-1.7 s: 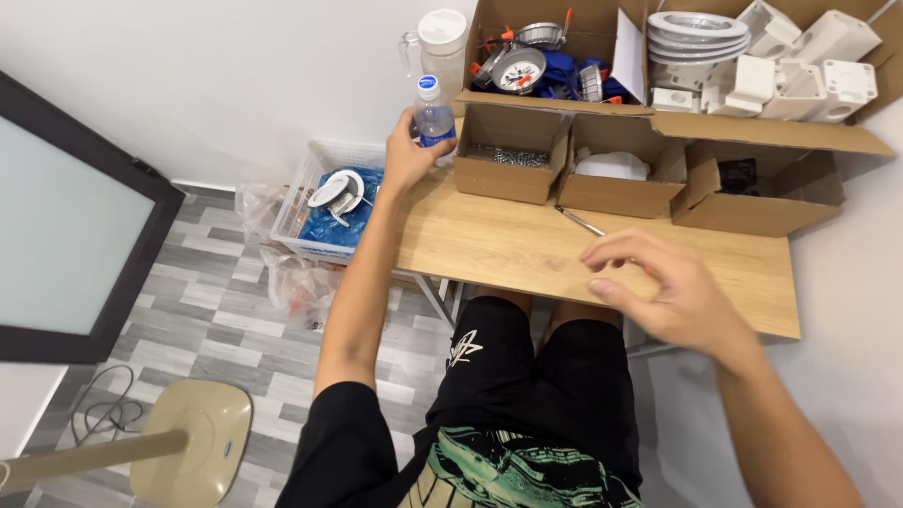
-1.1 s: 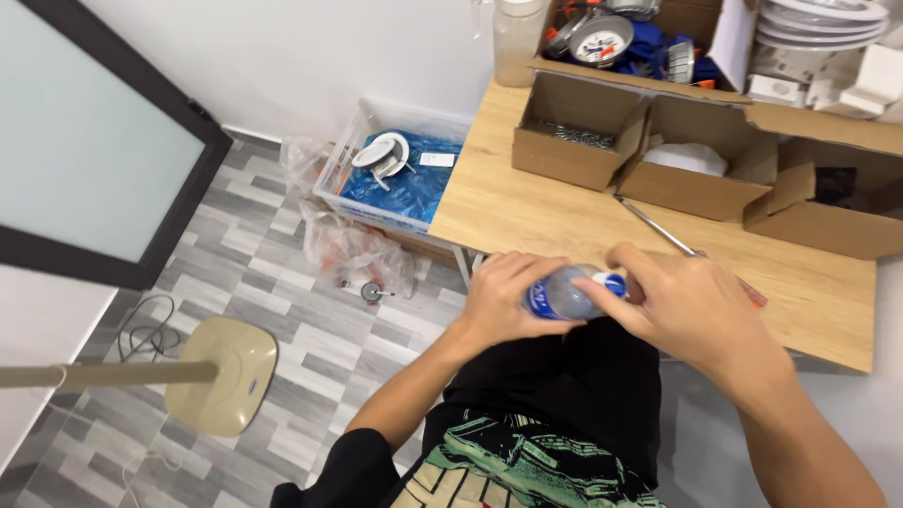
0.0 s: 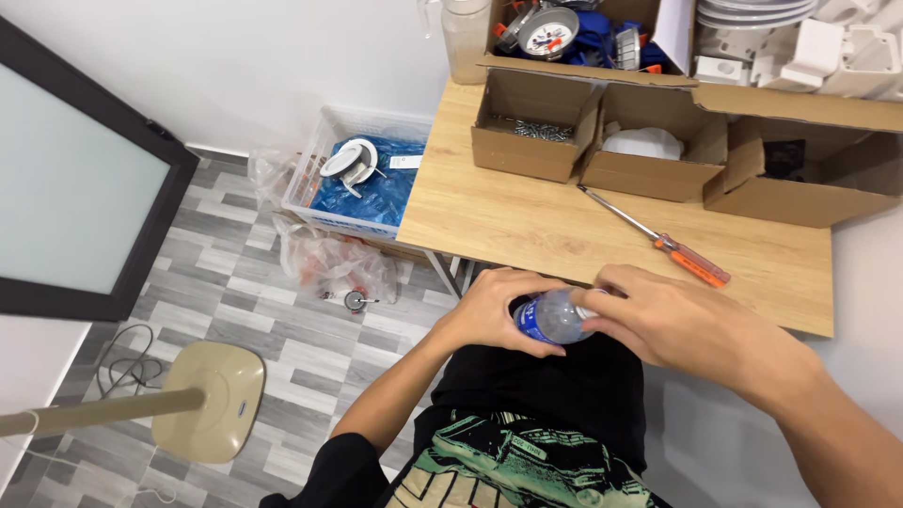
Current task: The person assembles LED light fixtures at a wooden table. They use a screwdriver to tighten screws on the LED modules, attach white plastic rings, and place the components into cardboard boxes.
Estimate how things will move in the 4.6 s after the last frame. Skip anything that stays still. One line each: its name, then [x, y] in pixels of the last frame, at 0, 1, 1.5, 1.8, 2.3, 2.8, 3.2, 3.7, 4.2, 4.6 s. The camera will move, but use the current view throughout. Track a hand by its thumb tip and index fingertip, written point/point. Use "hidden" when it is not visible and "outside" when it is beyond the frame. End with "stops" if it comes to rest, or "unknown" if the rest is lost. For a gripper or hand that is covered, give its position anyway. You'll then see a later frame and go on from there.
clear plastic bottle with blue label: [552, 317] [592, 389] [652, 414] [683, 426] [753, 466] [662, 431] [590, 253] [562, 238] [551, 235] [525, 225]
white and blue bottle cap: [590, 303] [712, 326] [717, 356] [739, 366] [782, 387] [835, 413] [651, 262] [610, 238] [592, 227] [560, 210]
left hand: [565, 362]/[570, 295] [567, 398]/[597, 312] [660, 459]/[698, 457] outside outside [639, 471]/[699, 389] [603, 297]/[602, 226] [574, 280]/[571, 214] [564, 280]/[564, 214] [547, 264]/[535, 203]
right hand: [597, 333]/[584, 312] [714, 364]/[697, 333] [723, 393]/[697, 351] [737, 385]/[706, 347] [763, 400]/[730, 362] [820, 443]/[863, 404] [688, 292]/[649, 268] [604, 267]/[601, 229] [599, 251]/[590, 219] [539, 227]/[591, 231]

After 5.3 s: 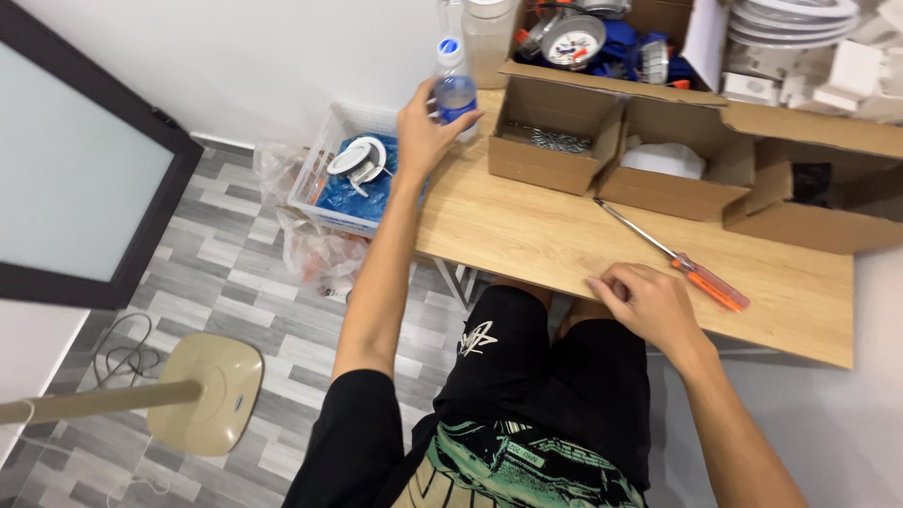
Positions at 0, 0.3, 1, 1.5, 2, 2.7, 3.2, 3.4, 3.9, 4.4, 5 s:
round LED downlight body with wire: [348, 158] [348, 158] [354, 147] [362, 147] [288, 177] [435, 301] [589, 337] [589, 348] [588, 372] [597, 373] [622, 365]
white plastic trim ring: [348, 157] [348, 157] [351, 146] [359, 143] [288, 177] [435, 299] [580, 332] [580, 346] [581, 372] [590, 372] [615, 363]
frosted diffuser disc: [348, 157] [348, 157] hidden hidden hidden hidden hidden hidden [581, 370] [591, 369] [614, 363]
left hand: [488, 118]/[452, 82] [455, 101]/[434, 72] [375, 163]/[359, 153] [355, 146]/[354, 146] [256, 187]/[262, 183] [386, 281]/[402, 270] [574, 349]/[570, 332] [596, 412]/[585, 338] [605, 441]/[590, 363] [621, 442]/[600, 340] [641, 438]/[627, 307]
right hand: [595, 287]/[614, 303] [601, 284]/[620, 303] [605, 279]/[622, 308] [606, 284]/[622, 304] [604, 277]/[622, 307] [546, 367]/[557, 335] [565, 363]/[609, 307] [585, 377]/[601, 320] [606, 383]/[590, 344] [619, 390]/[604, 347] [640, 384]/[626, 341]

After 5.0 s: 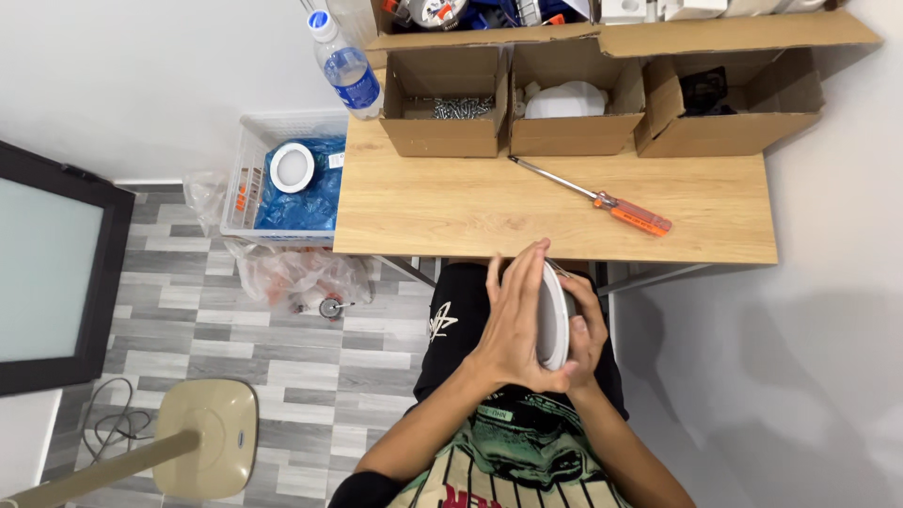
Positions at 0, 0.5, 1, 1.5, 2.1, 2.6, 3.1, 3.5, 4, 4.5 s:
round LED downlight body with wire: [559, 315] [552, 305] [539, 311] [537, 310] [509, 312] [483, 305] [489, 289] [495, 301] [510, 305] [505, 309]
white plastic trim ring: [552, 315] [545, 305] [529, 312] [527, 311] [503, 314] [475, 307] [479, 290] [486, 302] [502, 306] [495, 313]
left hand: [583, 380]/[545, 259] [571, 371]/[533, 258] [569, 389]/[525, 261] [558, 365]/[524, 266] [531, 350]/[492, 276] [503, 341]/[466, 278] [495, 313]/[474, 266] [498, 330]/[481, 273] [525, 333]/[497, 277] [497, 296]/[500, 276]
right hand: [583, 327]/[565, 288] [578, 315]/[558, 275] [554, 319]/[541, 279] [547, 336]/[540, 285] [530, 321]/[513, 290] [495, 307]/[483, 282] [502, 294]/[489, 272] [505, 308]/[519, 273] [522, 298]/[510, 284] [507, 311]/[506, 284]

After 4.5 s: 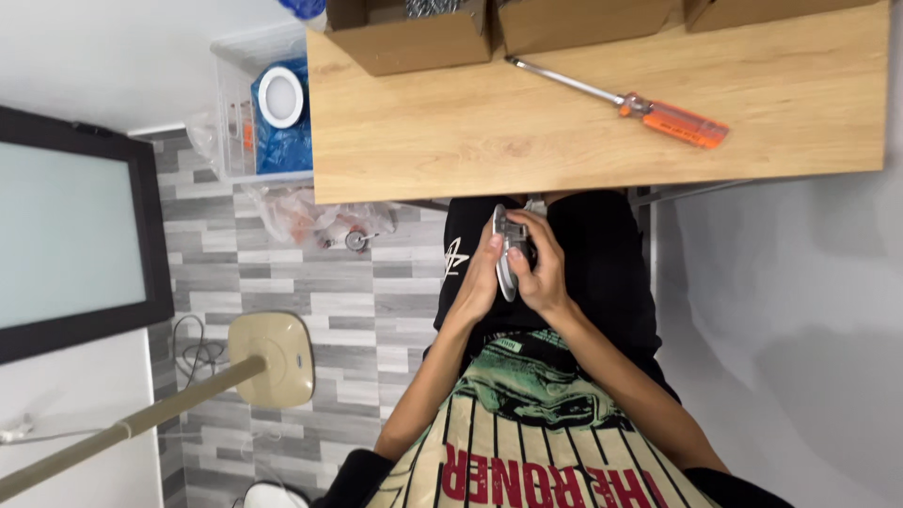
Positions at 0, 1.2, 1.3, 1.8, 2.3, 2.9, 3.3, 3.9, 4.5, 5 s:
round LED downlight body with wire: [512, 250] [629, 260] [650, 262] [818, 116] outside [534, 39] [556, 106] [558, 132] stops
white plastic trim ring: [502, 254] [431, 263] [410, 237] [376, 141] [391, 133] stops
frosted diffuser disc: hidden [440, 263] [420, 234] [429, 116] [485, 105] stops
orange-handled screwdriver: [621, 102] [621, 102] [621, 102] [621, 102] [621, 102] [621, 102] [621, 102] [666, 100] [821, 149] [710, 131]
left hand: [500, 237]/[507, 209] [392, 291]/[443, 193] [369, 250]/[410, 178] [331, 130]/[354, 111] [349, 141]/[311, 109] [595, 162]/outside [593, 177]/[526, 55] [588, 195]/[543, 83] [585, 195]/[551, 90] [585, 196]/[552, 92]
right hand: [514, 254]/[513, 221] [712, 223]/[608, 198] [744, 217]/[624, 201] outside outside outside [648, 93]/[641, 46] [711, 133]/[732, 105] outside [818, 105]/[879, 83]

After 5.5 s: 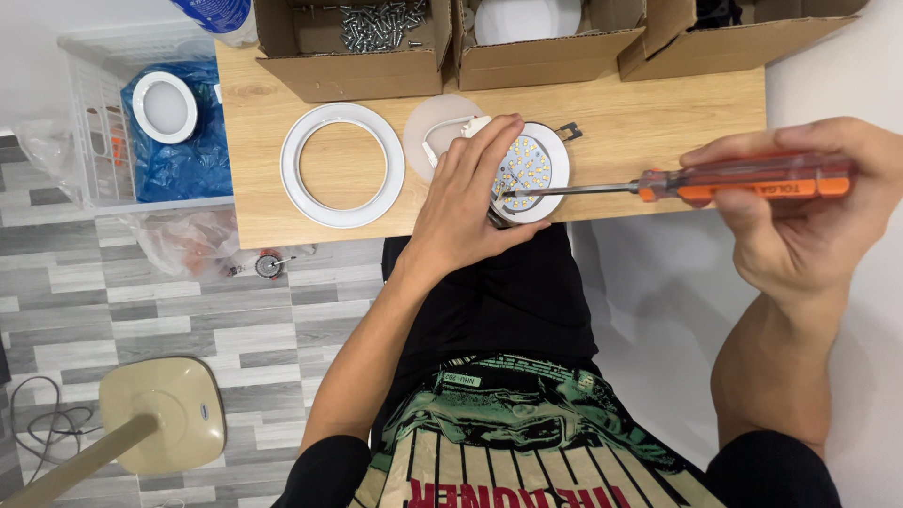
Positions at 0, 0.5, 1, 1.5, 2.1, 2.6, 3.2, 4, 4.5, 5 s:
orange-handled screwdriver: [666, 185] [653, 195] [659, 193] [658, 193] [683, 174] [673, 141] [673, 135] [657, 137] [654, 136] [649, 140]
right hand: [732, 199]/[800, 152] [672, 229]/[741, 151] [701, 226]/[763, 124] [675, 216]/[764, 149] [721, 181]/[841, 107] [732, 140]/[842, 78] [730, 139]/[845, 65] [674, 150]/[813, 54] [694, 164]/[800, 26] [648, 173]/[788, 71]

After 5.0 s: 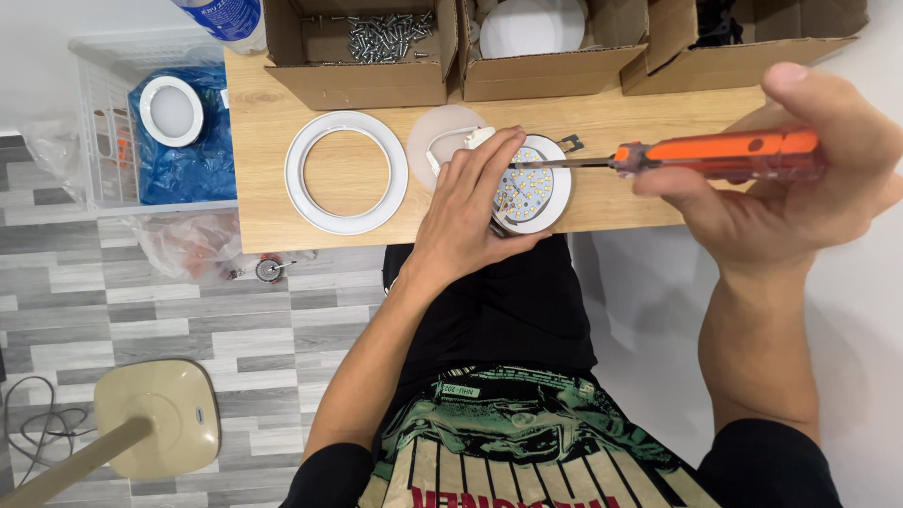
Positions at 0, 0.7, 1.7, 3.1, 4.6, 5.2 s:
orange-handled screwdriver: [652, 158] [714, 132] [696, 136] [696, 141] [706, 175] [696, 180]
right hand: [649, 187]/[787, 92] [757, 124]/[883, 55] [748, 138]/[858, 40] [724, 163]/[823, 47] [745, 163]/[845, 115] [732, 198]/[845, 114]

